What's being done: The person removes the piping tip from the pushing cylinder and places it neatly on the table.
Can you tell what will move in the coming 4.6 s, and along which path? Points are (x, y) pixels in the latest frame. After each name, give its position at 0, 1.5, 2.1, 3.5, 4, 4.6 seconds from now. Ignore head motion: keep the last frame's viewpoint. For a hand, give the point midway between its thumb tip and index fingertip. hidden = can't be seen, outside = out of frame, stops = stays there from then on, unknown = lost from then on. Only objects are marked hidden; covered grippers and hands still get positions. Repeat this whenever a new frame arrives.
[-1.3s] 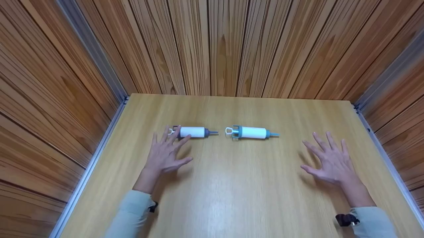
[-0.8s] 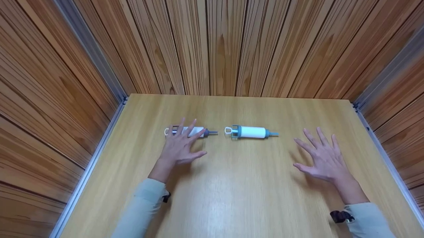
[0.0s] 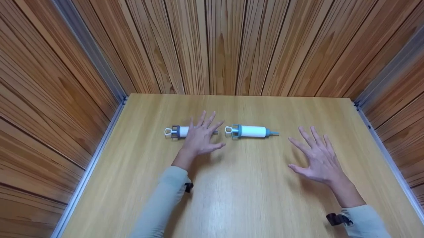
left hand: (227, 132) (254, 131) (252, 133) (248, 135) (245, 134) (242, 134)
right hand: (292, 152) (294, 144) (293, 143) (291, 142) (293, 143) (289, 144)

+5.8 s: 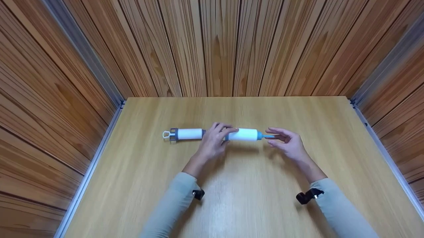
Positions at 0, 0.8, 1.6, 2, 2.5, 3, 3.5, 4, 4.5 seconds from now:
white pushing cylinder with blue collar: (239, 134) (240, 135) (239, 140) (237, 142) (235, 144) (234, 146) stops
blue piping tip: (264, 136) (265, 137) (264, 141) (264, 142) (261, 144) (261, 147) stops
left hand: (237, 135) (239, 137) (245, 143) (244, 144) (241, 147) (241, 149) (239, 151) stops
right hand: (272, 136) (265, 138) (263, 142) (263, 144) (261, 144) (258, 146) stops

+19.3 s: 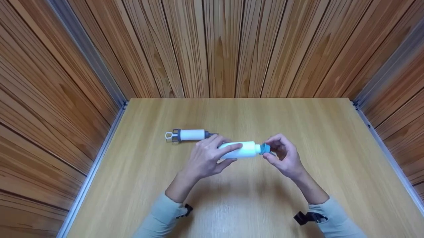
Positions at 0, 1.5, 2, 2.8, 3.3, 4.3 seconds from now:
blue piping tip: (266, 149) (275, 149) stops
right hand: (268, 149) (278, 149) stops

